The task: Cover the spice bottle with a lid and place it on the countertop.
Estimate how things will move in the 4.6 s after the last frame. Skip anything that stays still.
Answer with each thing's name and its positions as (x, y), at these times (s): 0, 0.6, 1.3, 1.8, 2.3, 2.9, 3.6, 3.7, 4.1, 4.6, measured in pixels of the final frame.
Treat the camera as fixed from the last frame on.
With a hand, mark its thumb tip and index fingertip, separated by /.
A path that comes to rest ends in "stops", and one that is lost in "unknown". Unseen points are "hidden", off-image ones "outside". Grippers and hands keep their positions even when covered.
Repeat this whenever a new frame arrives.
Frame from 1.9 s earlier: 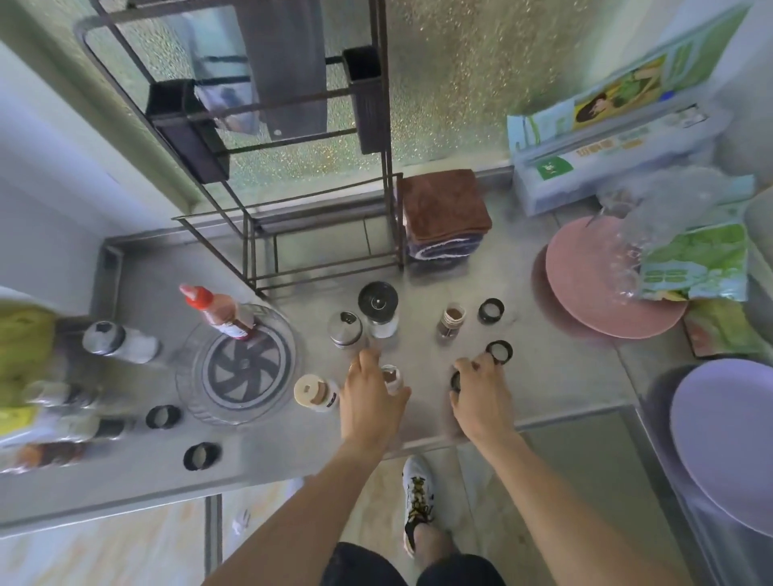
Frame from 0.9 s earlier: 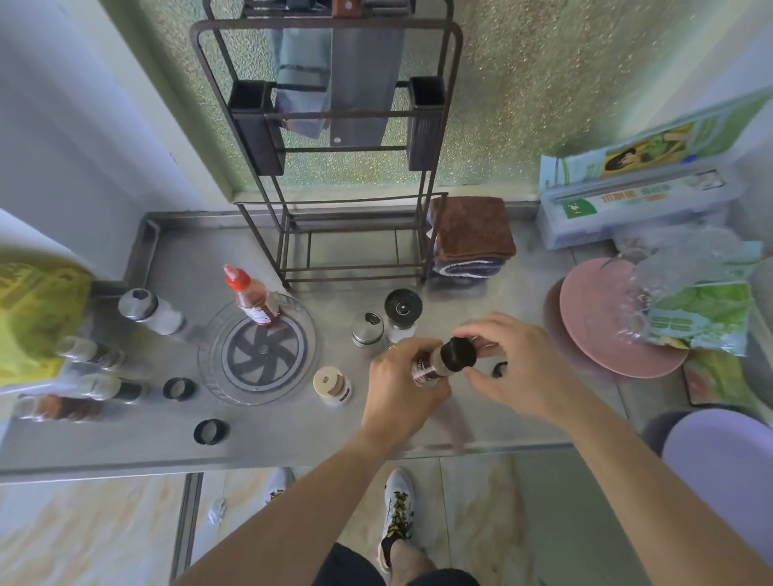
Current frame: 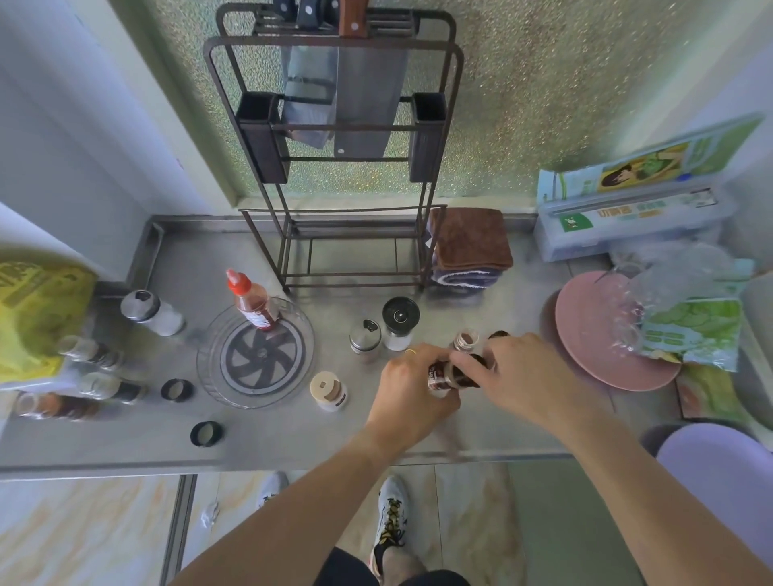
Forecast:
glass spice bottle with light seasoning: (443, 376) (429, 382) (394, 380) stops
glass spice bottle with dark label: (464, 343) (464, 343) (464, 343) (466, 346) (497, 344) (495, 349) (494, 359) (492, 361) (486, 389) (458, 374)
black screw lid: (469, 370) (450, 376) (396, 370) stops
black screw lid: hidden hidden (501, 379) (499, 382) (536, 311) (533, 339) (533, 350) (528, 350) (510, 378) (461, 365)
left hand: (453, 392)/(457, 357) (433, 390)/(442, 367) (470, 376)/(463, 337) (473, 356)/(464, 340) (503, 356)/(498, 335) (506, 361)/(503, 334) (506, 369)/(501, 342) (504, 372)/(500, 345) (494, 400)/(487, 384) (451, 391)/(458, 351)
right hand: (449, 369)/(480, 373) (432, 383)/(445, 365) (502, 380)/(512, 366) (494, 385)/(502, 371) (531, 326)/(547, 302) (521, 357)/(527, 324) (513, 355)/(530, 342) (519, 354)/(534, 361) (490, 385)/(509, 380) (455, 374)/(456, 355)

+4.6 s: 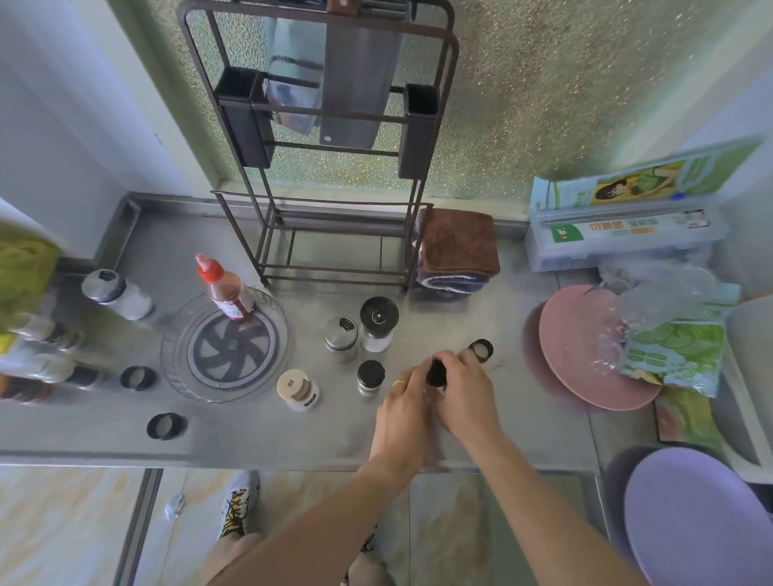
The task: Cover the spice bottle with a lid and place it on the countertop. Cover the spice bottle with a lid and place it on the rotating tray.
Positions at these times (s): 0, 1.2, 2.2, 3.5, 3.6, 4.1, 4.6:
glass spice bottle with dark label: (434, 382) (409, 377) stops
glass spice bottle with pale powder: (66, 371) (66, 371) (75, 373) (91, 376) (83, 379) (68, 391) (111, 423)
black screw lid: (437, 372) (415, 371) stops
black screw lid: (481, 350) (325, 286) (27, 357) (42, 366) (29, 370) (15, 381) (102, 417)
left hand: (424, 399)/(435, 358) (88, 386)/(69, 372) (78, 384)/(66, 350) (127, 386)/(121, 350) (124, 388)/(118, 352) (122, 399)/(115, 365) (123, 436)/(122, 385)
right hand: (431, 382)/(433, 361) (310, 299)/(330, 263) (68, 379)/(65, 335) (80, 372)/(124, 358) (66, 372)/(127, 346) (67, 399)/(99, 351) (144, 414)/(163, 390)

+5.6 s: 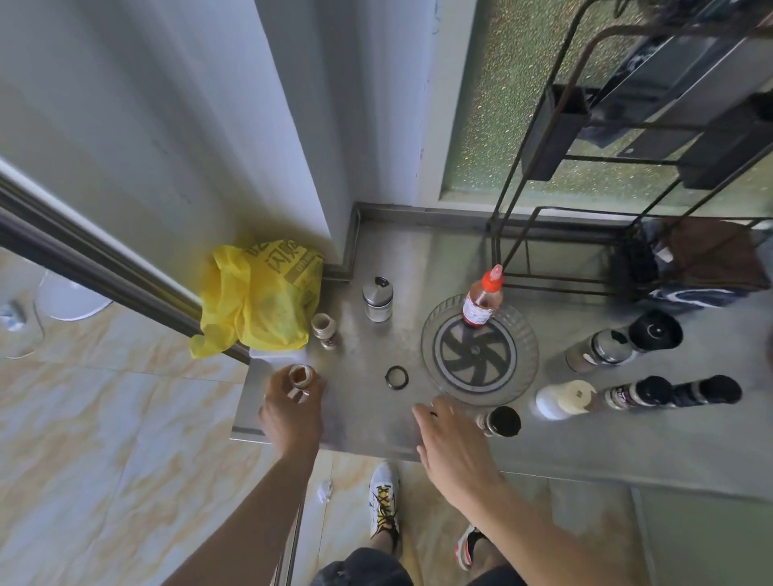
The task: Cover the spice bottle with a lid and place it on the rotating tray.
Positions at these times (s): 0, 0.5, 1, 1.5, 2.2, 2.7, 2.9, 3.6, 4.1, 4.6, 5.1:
glass spice bottle with orange powder: (300, 382) (392, 362) (425, 350) (438, 346) (434, 350) (400, 372) (353, 391) stops
glass spice bottle with beige powder: (325, 330) (325, 330) (325, 330) (325, 330) (325, 330) (325, 330) (325, 330) (341, 324) (354, 318) (440, 290) (459, 331)
black screw lid: (431, 416) (442, 338) (452, 319) (466, 333) (461, 338) (422, 360) (362, 373) (345, 384) stops
black screw lid: (396, 377) (396, 377) (396, 377) (396, 377) (396, 377) (396, 377) (396, 377) (386, 377) (400, 307) (488, 256) (505, 320)
left hand: (324, 380)/(303, 372) (408, 367)/(392, 341) (452, 353)/(437, 326) (458, 355)/(451, 324) (455, 359)/(446, 331) (417, 379)/(406, 358) (370, 391)/(353, 371) (318, 331)/(336, 301) (360, 321)/(358, 304) (462, 303)/(455, 260) (483, 347)/(479, 300)
right hand: (421, 447)/(421, 414) (427, 346)/(429, 322) (450, 340)/(458, 316) (455, 343)/(459, 315) (447, 349)/(469, 331) (395, 374)/(418, 348) (411, 365)/(409, 341) (397, 383)/(387, 372) (388, 313)/(402, 302) (496, 284)/(468, 229) (482, 302)/(504, 306)

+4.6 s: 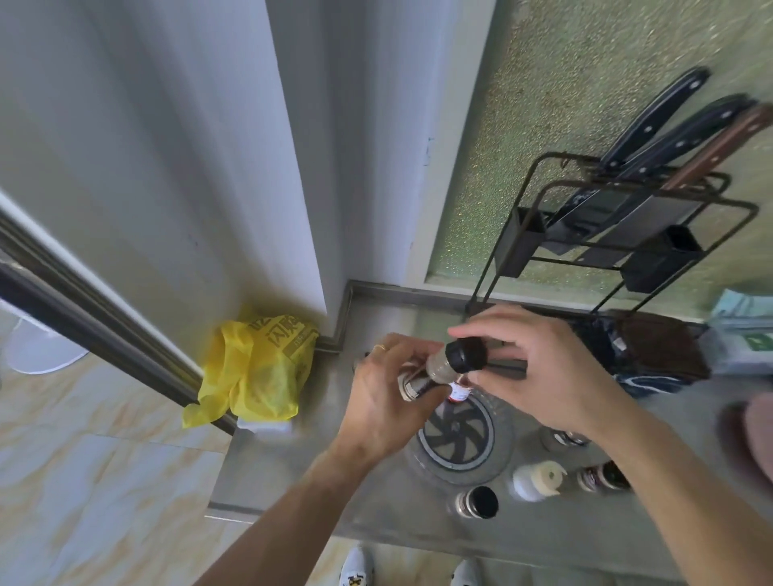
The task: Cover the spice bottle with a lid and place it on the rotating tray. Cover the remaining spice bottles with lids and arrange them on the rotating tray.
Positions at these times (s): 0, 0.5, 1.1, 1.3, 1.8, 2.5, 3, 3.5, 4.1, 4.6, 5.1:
glass spice bottle with beige powder: (426, 376) (442, 414) (441, 418) (436, 420) (410, 410) (359, 416) (372, 419) stops
black screw lid: (466, 354) (481, 409) (477, 410) (471, 410) (443, 397) (368, 412) stops
metal-topped shaker with white contents: (366, 373) (366, 373) (366, 373) (366, 373) (366, 373) (366, 373) (377, 365) (440, 379) (447, 386) (454, 383) (476, 377)
white bottle with beige cap: (539, 480) (539, 480) (539, 480) (539, 480) (539, 480) (539, 480) (539, 480) (545, 475) (520, 415) (507, 398) (513, 410)
left hand: (445, 390)/(439, 352) (462, 431)/(459, 388) (461, 436)/(461, 394) (456, 436)/(454, 395) (430, 423)/(427, 389) (339, 424)/(366, 412) (379, 365)/(385, 354) (446, 388)/(440, 357) (447, 399)/(448, 371) (458, 396)/(449, 356) (575, 449)/(578, 409)
right hand: (473, 377)/(450, 332) (462, 394)/(480, 395) (467, 413)/(476, 405) (466, 416)/(471, 404) (436, 420)/(434, 389) (366, 417)/(374, 404) (521, 435)/(520, 418) (539, 484)/(557, 447) (520, 431)/(531, 405) (509, 412)/(519, 371) (613, 443)/(605, 397)

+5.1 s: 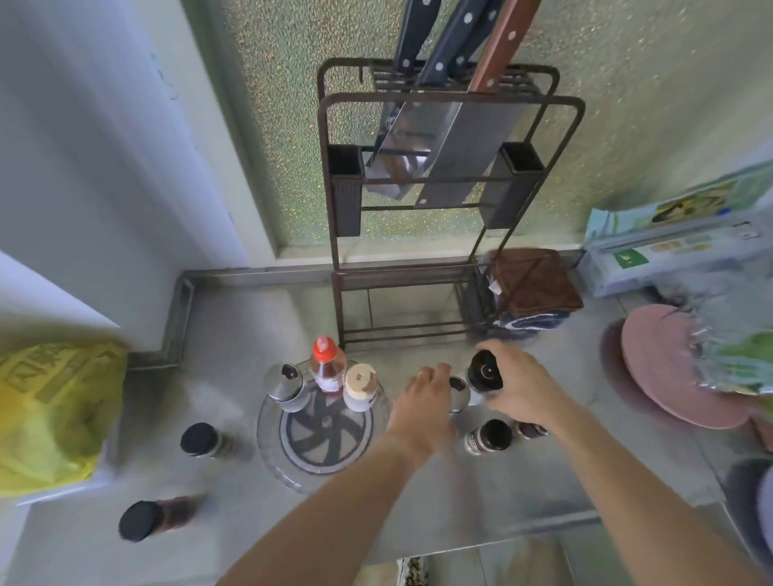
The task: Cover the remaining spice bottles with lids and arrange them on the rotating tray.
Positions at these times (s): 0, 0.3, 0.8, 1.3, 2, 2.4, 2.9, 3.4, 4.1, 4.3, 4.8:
glass spice bottle with light seasoning: (479, 441) (479, 441) (479, 441) (479, 441) (479, 441) (479, 441) (477, 441) (327, 467) (310, 474) stops
glass spice bottle with dark label: (529, 429) (529, 429) (529, 429) (529, 429) (529, 429) (529, 429) (529, 429) (529, 429) (529, 429) (529, 429) (503, 448)
glass spice bottle with pale powder: (342, 511) (342, 511) (342, 511) (342, 511) (342, 511) (342, 511) (335, 532) (291, 479) (283, 462) stops
black screw lid: (495, 435) (495, 435) (495, 435) (495, 435) (495, 435) (495, 435) (490, 435) (330, 462) (304, 469) stops
black screw lid: (555, 420) (555, 420) (555, 420) (555, 420) (555, 420) (555, 420) (555, 420) (555, 420) (555, 420) (555, 420) (521, 443)
black screw lid: (343, 515) (343, 515) (343, 515) (343, 515) (343, 515) (343, 515) (337, 519) (288, 468) (273, 456) stops
metal-topped glass shaker: (454, 394) (451, 396) (263, 425) (270, 410) (289, 379) stops
black-topped grinder: (484, 373) (482, 372) (399, 396) (290, 449) (265, 435) (269, 418) stops
left hand: (446, 423)/(448, 375) (452, 409)/(442, 381) (295, 436)/(252, 405) (278, 423)/(262, 390) (261, 465)/(263, 426) (245, 544)/(260, 489) (355, 540)/(336, 512) (302, 484)/(283, 464) (358, 531)/(374, 516) (509, 482)/(525, 435) (489, 478)/(501, 434)
right hand: (485, 405)/(476, 354) (471, 397)/(479, 357) (384, 436)/(406, 371) (284, 466)/(294, 422) (267, 453)/(274, 408) (350, 447)/(361, 424) (475, 455)/(487, 430) (313, 483)/(324, 450) (448, 470)/(453, 446) (570, 445)/(589, 396) (504, 467)/(521, 439)

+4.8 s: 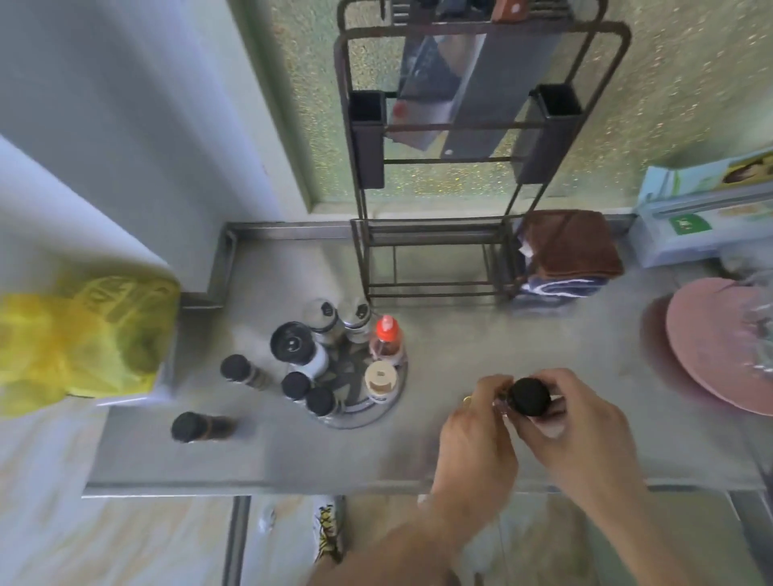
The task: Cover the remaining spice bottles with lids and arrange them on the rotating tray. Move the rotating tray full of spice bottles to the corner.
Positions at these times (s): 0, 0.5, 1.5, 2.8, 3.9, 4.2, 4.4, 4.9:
glass spice bottle with light seasoning: (327, 407) (327, 407) hidden hidden (297, 387) (269, 339) (267, 309) (263, 307)
glass spice bottle with dark label: (511, 400) (356, 415) (344, 403) (344, 403) (318, 380) (291, 331) (288, 303) (289, 303)
glass spice bottle with pale powder: (303, 393) (303, 393) hidden hidden (274, 377) (247, 330) (245, 300) (242, 299)
glass spice bottle with orange powder: (214, 428) (214, 428) (187, 392) (327, 369) (301, 356) (271, 309) (268, 277) (261, 276)
glass spice bottle with beige powder: (251, 376) (251, 376) (237, 369) (345, 363) (326, 345) (295, 300) (290, 271) (286, 269)
black screw lid: (320, 400) (320, 400) (320, 400) (320, 400) (293, 378) (266, 329) (265, 296) (262, 295)
black screw lid: (529, 396) (354, 402) (346, 394) (346, 394) (331, 372) (299, 323) (294, 290) (290, 290)
black screw lid: (296, 385) (296, 385) hidden hidden (273, 368) (244, 320) (244, 286) (238, 285)
black screw lid: (188, 426) (188, 426) (151, 395) (321, 362) (296, 347) (266, 300) (264, 268) (259, 269)
black screw lid: (236, 367) (236, 367) (224, 362) (339, 355) (325, 335) (293, 291) (289, 261) (286, 261)
metal-topped shaker with white contents: (356, 319) (356, 319) (356, 319) (356, 319) (323, 298) (290, 254) (285, 230) (282, 229)
metal-topped glass shaker: (322, 320) (322, 320) (322, 320) (322, 320) (284, 300) (255, 258) (253, 233) (251, 233)
black-topped grinder: (297, 348) (297, 348) (297, 348) hidden (265, 329) (236, 284) (235, 253) (233, 254)
white bottle with beige cap: (380, 381) (380, 381) (380, 381) (380, 381) (352, 354) (319, 307) (314, 279) (312, 278)
sauce bottle with red nozzle: (386, 340) (386, 340) (386, 340) hidden (354, 313) (321, 268) (316, 239) (313, 239)
clear round rotating tray: (349, 375) (349, 375) (349, 375) (349, 375) (309, 359) (279, 312) (278, 285) (273, 284)
left hand: (492, 425)/(509, 385) (334, 435)/(349, 409) (185, 402)/(158, 385) (338, 372)/(325, 333) (264, 367)/(271, 348) (237, 320)/(242, 301) (228, 299)/(239, 288) (234, 305)/(231, 282)
right hand: (509, 418)/(529, 392) (347, 424)/(353, 390) (226, 386)/(219, 354) (348, 344)/(348, 321) (365, 355)/(360, 350) (331, 310)/(326, 312) (332, 283)/(330, 291) (326, 289)/(325, 286)

